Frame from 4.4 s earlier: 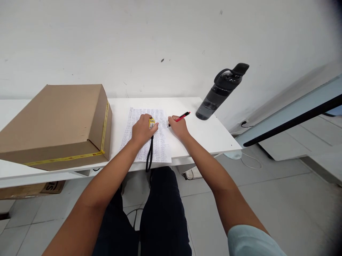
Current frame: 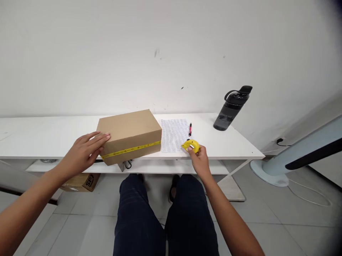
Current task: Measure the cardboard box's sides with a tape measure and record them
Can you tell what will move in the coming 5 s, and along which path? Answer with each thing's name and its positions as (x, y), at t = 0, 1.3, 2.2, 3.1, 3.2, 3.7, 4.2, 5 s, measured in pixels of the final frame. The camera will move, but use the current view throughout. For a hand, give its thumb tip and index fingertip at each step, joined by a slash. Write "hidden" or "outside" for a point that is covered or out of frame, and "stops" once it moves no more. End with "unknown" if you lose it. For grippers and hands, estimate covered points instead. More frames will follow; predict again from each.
cardboard box with yellow tape: (130, 135) (126, 135) (126, 135) (125, 133) (123, 128) (136, 137) (142, 124) (142, 124)
yellow tape measure: (191, 146) (165, 123) (154, 185) (137, 171) (138, 170) (163, 151) (172, 142) (165, 121)
left hand: (102, 148)/(110, 137) (87, 150)/(91, 140) unknown
right hand: (189, 147)/(193, 146) (168, 126)/(169, 115) (159, 189)/(157, 171) (140, 171)/(138, 158) (141, 171)/(138, 159) (168, 153)/(162, 149) (174, 148)/(174, 130) (167, 123)/(168, 111)

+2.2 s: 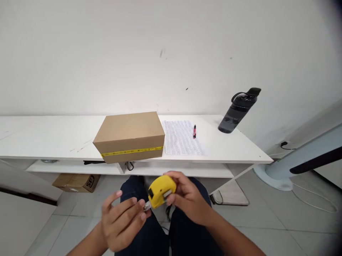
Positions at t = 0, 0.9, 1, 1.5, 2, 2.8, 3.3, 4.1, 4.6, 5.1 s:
cardboard box with yellow tape: (130, 135) (128, 134) (126, 128) (140, 138) (137, 121) stops
yellow tape measure: (161, 191) (141, 173) (143, 173) (172, 154) (181, 144) (172, 122) (165, 122) (186, 196) (200, 157) (179, 125)
red and black pen: (194, 132) (194, 132) (194, 132) (194, 132) (194, 132) (194, 132) (194, 132) (194, 132) (194, 132) (208, 121)
right hand: (167, 195)/(164, 176) (145, 175)/(142, 160) (146, 174)/(142, 161) (178, 157)/(169, 152) (184, 151)/(182, 132) (174, 124)/(174, 112) (169, 128)/(167, 112) (193, 194)/(181, 184) (209, 134)/(201, 130) (202, 122)/(202, 123)

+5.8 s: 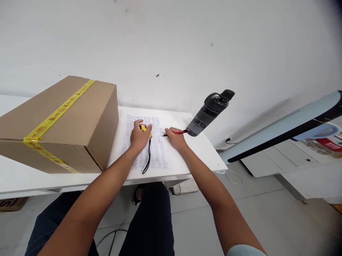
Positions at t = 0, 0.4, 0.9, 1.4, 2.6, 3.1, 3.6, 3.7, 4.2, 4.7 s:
yellow tape measure: (145, 129) (144, 129) (144, 129) (145, 129) (144, 129) (176, 154) (86, 216) (62, 217) outside (115, 138)
red and black pen: (176, 132) (177, 132) (177, 132) (178, 133) (179, 132) (159, 135) (158, 139) stops
left hand: (150, 124)/(143, 122) (151, 126)/(144, 122) (152, 126)/(144, 122) (152, 126)/(144, 122) (152, 127)/(144, 122) (182, 172)/(182, 154) outside/(62, 241) outside/(47, 214) outside outside
right hand: (165, 129)/(170, 137) (166, 129)/(170, 137) (167, 129)/(170, 137) (168, 129)/(169, 136) (170, 128)/(170, 136) (163, 130)/(160, 126) (64, 255)/(89, 190) outside/(73, 206) outside (96, 147)/(122, 121)

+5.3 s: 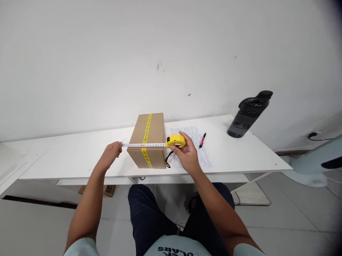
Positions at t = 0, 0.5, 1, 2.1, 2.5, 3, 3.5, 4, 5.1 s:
cardboard box with yellow tape: (148, 139) (148, 139) (148, 139) (148, 139) (148, 139) (148, 139) (146, 136) (144, 137) (138, 152)
yellow tape measure: (176, 142) (159, 106) (150, 108) (168, 100) (162, 129) (149, 150) (187, 188) (175, 186) (159, 178)
left hand: (120, 144)/(116, 152) (132, 186)/(137, 203) (131, 169)/(138, 181) (127, 143)/(128, 149) (126, 147)/(127, 154) (133, 160)/(134, 169) (148, 163)/(142, 145) (135, 149)/(132, 142) (120, 164)/(118, 159)
right hand: (171, 147)/(178, 133) (163, 108)/(161, 99) (154, 109)/(153, 105) (168, 103)/(172, 86) (161, 135)/(160, 123) (146, 161)/(149, 145) (185, 194)/(190, 183) (174, 194)/(176, 172) (156, 189)/(164, 158)

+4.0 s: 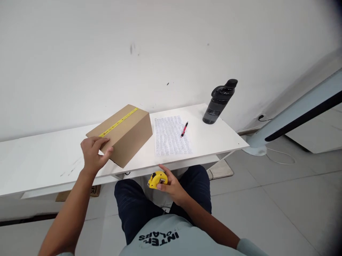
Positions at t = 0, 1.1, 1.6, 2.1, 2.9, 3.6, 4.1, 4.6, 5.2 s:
cardboard box with yellow tape: (122, 134) (118, 151) (116, 147) stops
yellow tape measure: (158, 180) (140, 176) (130, 185) (148, 151) (153, 156) (176, 190) (183, 172) (186, 192) (174, 128)
red and black pen: (184, 129) (184, 129) (184, 129) (184, 129) (184, 129) (184, 129) (184, 129) (183, 128) (200, 124)
left hand: (113, 148)/(108, 141) (95, 168)/(93, 162) (109, 199)/(113, 194) (78, 168)/(85, 162) (85, 183)/(80, 175) (165, 181)/(171, 183) (184, 170)/(186, 167) (191, 206)/(193, 181) (178, 127)/(177, 129)
right hand: (157, 187)/(158, 166) (137, 188)/(144, 154) (128, 198)/(131, 171) (144, 158)/(147, 142) (150, 164)/(152, 146) (176, 194)/(170, 184) (194, 170)/(194, 148) (190, 126)/(183, 123) (190, 120)/(187, 125)

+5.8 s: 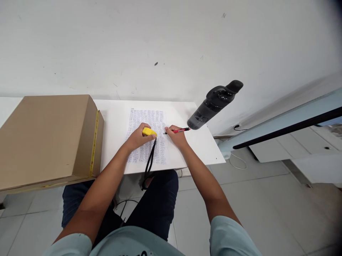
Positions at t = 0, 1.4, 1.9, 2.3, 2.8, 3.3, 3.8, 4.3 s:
yellow tape measure: (149, 132) (150, 133) (150, 133) (150, 133) (146, 130) (79, 255) (77, 242) (69, 247)
red and black pen: (177, 131) (179, 132) (179, 131) (180, 131) (174, 133) (151, 129) stops
left hand: (155, 136)/(150, 130) (156, 137)/(151, 131) (156, 137)/(151, 131) (156, 137)/(151, 131) (154, 135)/(145, 122) (100, 248)/(73, 228) outside/(79, 242) outside/(69, 235)
right hand: (166, 128)/(171, 135) (168, 127)/(174, 135) (169, 128)/(175, 135) (170, 128)/(176, 134) (169, 125)/(168, 126) (141, 165)/(138, 146) outside/(77, 227) outside/(69, 230)

